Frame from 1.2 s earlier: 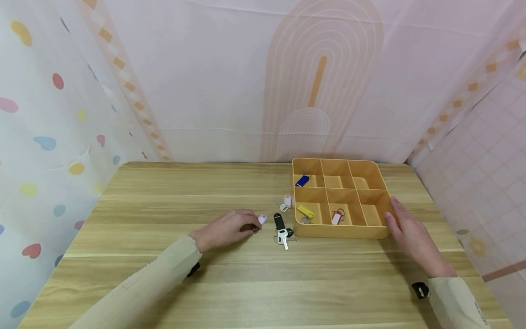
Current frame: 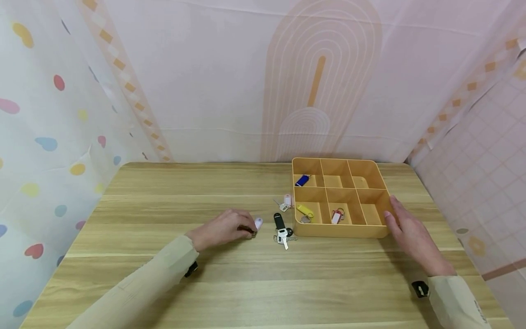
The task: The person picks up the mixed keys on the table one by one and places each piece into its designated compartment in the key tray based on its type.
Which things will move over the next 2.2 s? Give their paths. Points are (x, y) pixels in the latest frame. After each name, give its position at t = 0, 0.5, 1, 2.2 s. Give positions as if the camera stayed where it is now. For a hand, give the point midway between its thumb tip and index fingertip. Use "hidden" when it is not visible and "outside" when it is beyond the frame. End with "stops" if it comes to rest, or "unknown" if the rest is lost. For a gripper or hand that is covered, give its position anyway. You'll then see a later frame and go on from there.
left hand: (244, 234) (243, 235) (243, 235) (245, 222)

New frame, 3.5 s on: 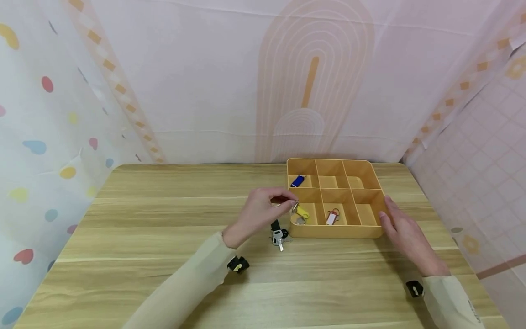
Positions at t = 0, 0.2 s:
key with pale pink tag: (293, 207) (304, 203)

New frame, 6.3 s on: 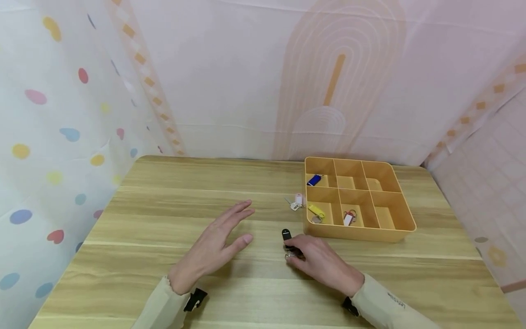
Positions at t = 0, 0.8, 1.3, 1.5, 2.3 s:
key with black tag: (287, 237) (284, 241) (295, 247) (299, 250) (337, 252)
left hand: (241, 221) (243, 222) (267, 225) (277, 226) (297, 233)
right hand: (273, 249) (278, 248) (288, 248) (295, 250) (329, 242)

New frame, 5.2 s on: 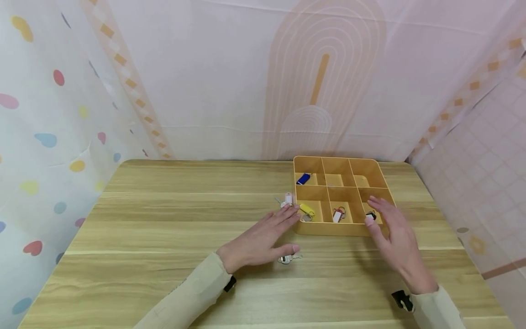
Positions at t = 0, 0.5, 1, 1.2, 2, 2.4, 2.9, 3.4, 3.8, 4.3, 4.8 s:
silver key with black tag: (287, 259) (287, 259) (287, 259) (287, 259) (286, 256) (286, 258) (294, 256) (298, 260) (307, 259) (317, 254) (327, 248)
left hand: (287, 228) (278, 223) (262, 218) unknown
right hand: (354, 209) (324, 227) (290, 244) (281, 247) (265, 255) (266, 260) (272, 260) (284, 254) (296, 252) (306, 249) (319, 240)

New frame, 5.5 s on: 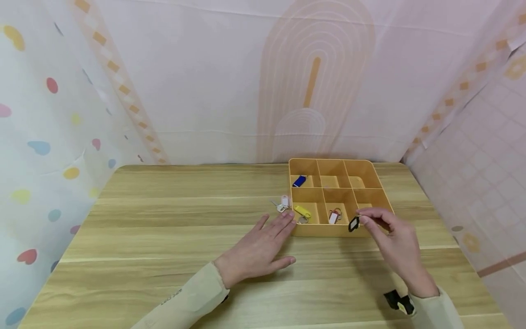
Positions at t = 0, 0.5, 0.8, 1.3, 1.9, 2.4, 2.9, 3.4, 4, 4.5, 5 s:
silver key with black tag: (354, 224) (373, 211) (375, 211) (372, 215) stops
right hand: (347, 217) (366, 203) (368, 203) (365, 207) (360, 206) (367, 199) (366, 203) stops

